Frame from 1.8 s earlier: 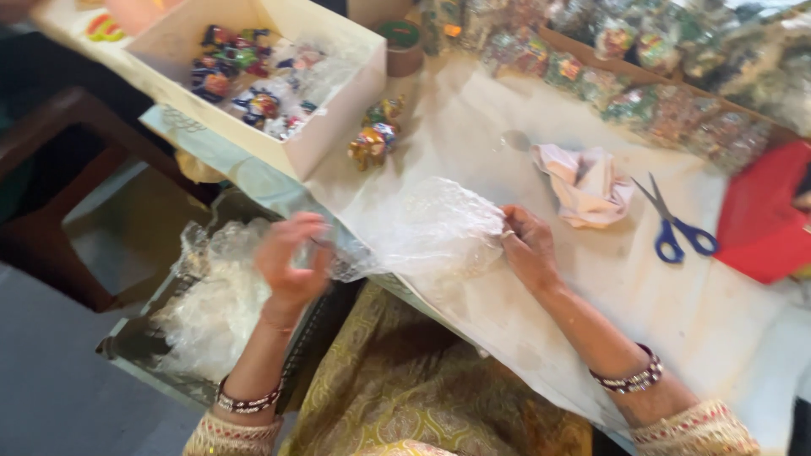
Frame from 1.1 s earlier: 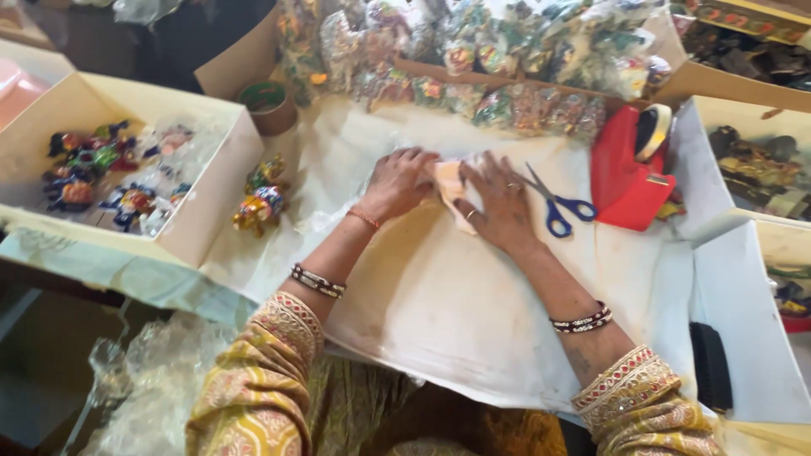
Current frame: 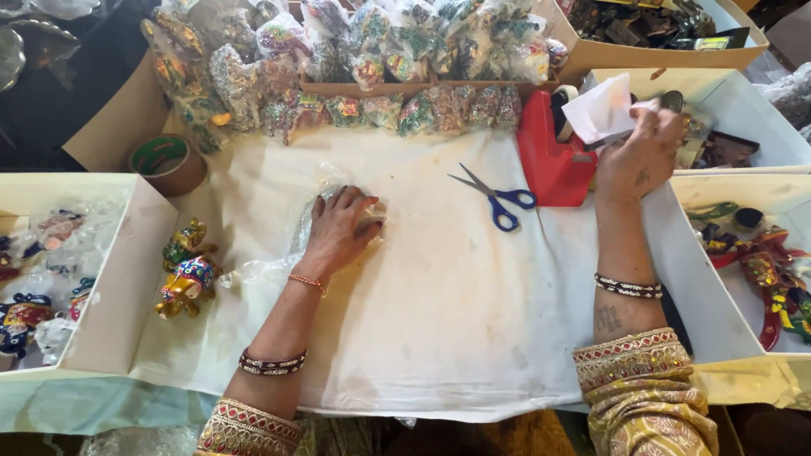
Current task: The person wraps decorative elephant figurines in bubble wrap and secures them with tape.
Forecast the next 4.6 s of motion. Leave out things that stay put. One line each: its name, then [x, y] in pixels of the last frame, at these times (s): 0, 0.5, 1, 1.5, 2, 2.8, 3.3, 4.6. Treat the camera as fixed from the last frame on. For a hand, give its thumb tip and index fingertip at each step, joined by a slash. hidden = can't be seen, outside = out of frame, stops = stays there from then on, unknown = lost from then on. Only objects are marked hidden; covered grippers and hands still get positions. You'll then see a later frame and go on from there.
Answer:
clear bubble wrap sheet: [317, 225] [308, 234] [324, 231] [308, 233] [358, 229] [421, 203] [398, 199] [402, 203]
pale pink cloth: [603, 110] [579, 121] [576, 138] stops
left hand: [378, 231]/[375, 202] [376, 233]/[376, 212] [386, 222]/[389, 213] [376, 226]/[350, 189] [425, 271]/[431, 256] [382, 230]/[371, 201] [339, 210]/[342, 182] [385, 242]/[390, 243]
right hand: [633, 137]/[636, 113] [597, 117]/[603, 141] [474, 171]/[483, 160] [495, 181]/[497, 162] [414, 217]/[410, 200] [475, 165]/[482, 139] [426, 219]/[429, 194] [427, 198]/[422, 183]

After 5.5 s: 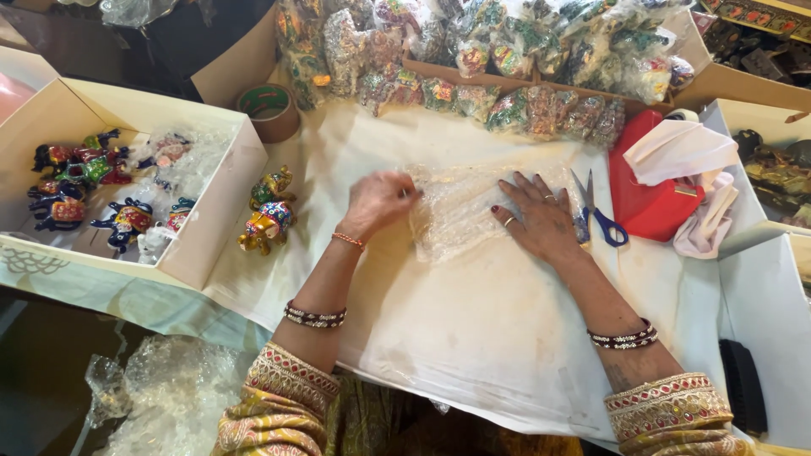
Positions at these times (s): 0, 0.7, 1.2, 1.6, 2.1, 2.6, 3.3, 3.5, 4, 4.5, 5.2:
clear bubble wrap sheet: [479, 209] [502, 208] [504, 207] [501, 207] [504, 206] [498, 211] [469, 205] [463, 201] [469, 209] [468, 210] [432, 195]
left hand: [425, 202]/[415, 206] [434, 205]/[440, 189] [405, 185]/[409, 173] [400, 188]/[403, 178] [465, 239]/[453, 219] [447, 210]/[443, 205] [420, 167]/[420, 147] [474, 246]/[468, 220] [484, 254]/[447, 252] [468, 247]/[471, 204] [394, 169]/[405, 164]
right hand: [496, 214]/[503, 182] [458, 246]/[462, 199] [468, 232]/[474, 193] [467, 231]/[473, 194] [472, 234]/[474, 191] [475, 224]/[479, 188] [485, 218]/[499, 185] [495, 212]/[502, 185] [513, 196]/[515, 182] [479, 227]/[486, 188] [496, 203]/[506, 179]

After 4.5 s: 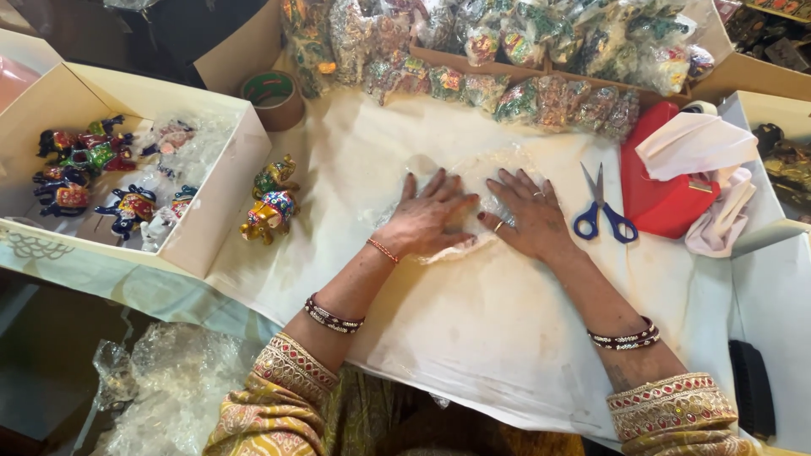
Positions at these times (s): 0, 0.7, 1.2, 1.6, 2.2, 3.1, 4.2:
clear bubble wrap sheet: [471, 203] [435, 187] [443, 173] [457, 186] [418, 179] [464, 161] [475, 198]
left hand: [470, 241]/[474, 197] [396, 160]/[408, 155] [467, 218]/[485, 207] [484, 247]/[486, 237] [448, 208]/[462, 204] [424, 179]/[439, 170] [439, 192]/[426, 170]
right hand: [482, 220]/[491, 181] [501, 196]/[512, 171] [505, 191]/[507, 181] [508, 203]/[506, 186] [537, 187]/[537, 181] [525, 189]/[532, 188] [483, 215]/[508, 165]

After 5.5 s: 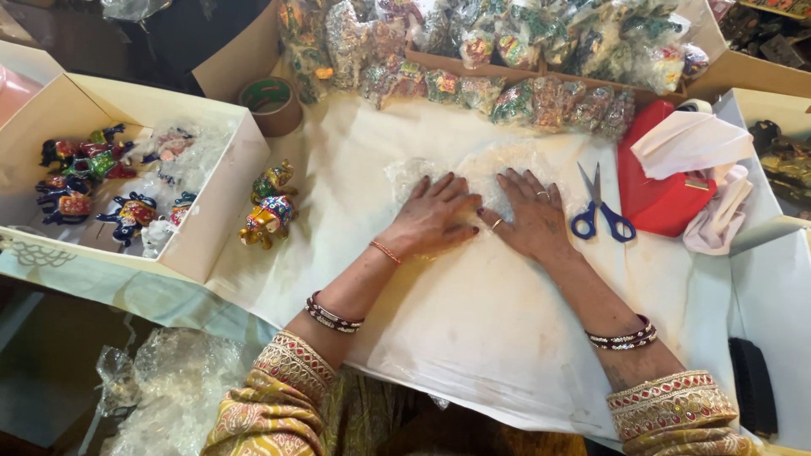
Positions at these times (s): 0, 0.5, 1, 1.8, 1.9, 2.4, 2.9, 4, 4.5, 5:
clear bubble wrap sheet: [479, 193] [478, 202] [494, 204] [447, 198] [448, 194] [451, 190] [461, 193] [473, 207] [469, 210] [470, 212]
gold elephant figurine with multicolored back: [266, 220] [266, 220] [266, 220] [266, 220] [266, 220] [266, 220] [266, 220] [266, 220] [266, 220] [322, 216]
left hand: [473, 234]/[477, 198] [445, 211]/[430, 179] [444, 192]/[450, 186] [405, 169]/[397, 167] [400, 172]/[390, 161] [466, 238]/[460, 182] [462, 238]/[435, 173] [462, 226]/[462, 177] [318, 223]/[301, 187] [334, 223]/[317, 189]
right hand: [484, 216]/[503, 176] [509, 200]/[545, 170] [472, 232]/[478, 194] [478, 232]/[480, 190] [485, 226]/[490, 188] [475, 226]/[485, 173] [484, 224]/[497, 180] [466, 233]/[475, 191] stops

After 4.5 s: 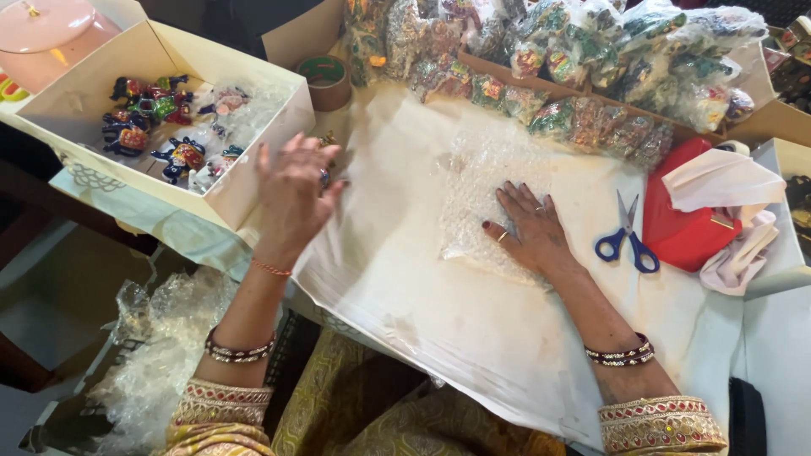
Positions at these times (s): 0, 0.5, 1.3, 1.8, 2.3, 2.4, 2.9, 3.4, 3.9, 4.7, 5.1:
clear bubble wrap sheet: [494, 205] [494, 207] [493, 203] [493, 203] [493, 197] [492, 196] [500, 187] [505, 195] [505, 192] [506, 204] [505, 201]
gold elephant figurine with multicolored back: [322, 177] [361, 178] [499, 194] [510, 205] [512, 182] [509, 185] [510, 192] [512, 204] [511, 197] [508, 216] [506, 215]
left hand: [351, 189]/[342, 151] [367, 191]/[356, 156] [497, 191]/[492, 180] [503, 215]/[494, 210] [504, 256]/[497, 251] [508, 258]/[498, 252] [511, 216]/[515, 210] [504, 198]/[508, 191] [471, 212]/[475, 180] [503, 206]/[501, 201] [497, 198]/[494, 201]
right hand: [487, 229]/[501, 190] [488, 229]/[501, 191] [494, 220]/[514, 175] [505, 223]/[513, 180] [516, 196]/[536, 168] [512, 199]/[530, 170] [554, 187]/[530, 178] [511, 232]/[515, 187] [545, 204]/[532, 194] [541, 190]/[530, 207] [565, 188]/[570, 174]

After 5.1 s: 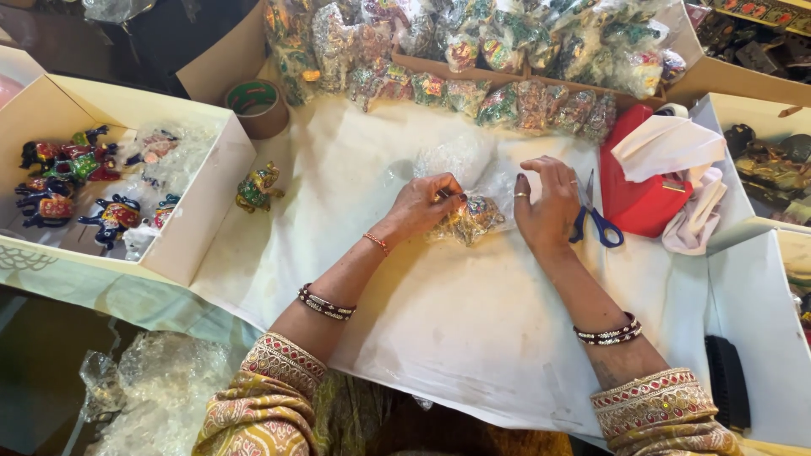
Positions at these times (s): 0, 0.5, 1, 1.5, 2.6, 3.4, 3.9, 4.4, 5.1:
clear bubble wrap sheet: [469, 200] [454, 199] [451, 203] [456, 209] [497, 206] [467, 225] [477, 222] [483, 220] [480, 202]
gold elephant figurine with multicolored back: [471, 217] [459, 217] [461, 217] [463, 221] [490, 212] [470, 222] [477, 217] [483, 216] [479, 204]
left hand: [461, 199]/[458, 201] [429, 169]/[424, 153] [438, 163]/[428, 163] [461, 198]/[463, 159] [507, 288]/[527, 239] [428, 205]/[448, 186] [469, 238]/[477, 220] [481, 230]/[477, 212] [482, 233]/[464, 187]
right hand: [524, 178]/[527, 165] [476, 212]/[470, 199] [477, 215]/[469, 200] [473, 220]/[478, 196] [538, 172]/[537, 164] [493, 205]/[485, 192] [498, 203]/[485, 193] [506, 214]/[484, 195] [491, 203]/[492, 173]

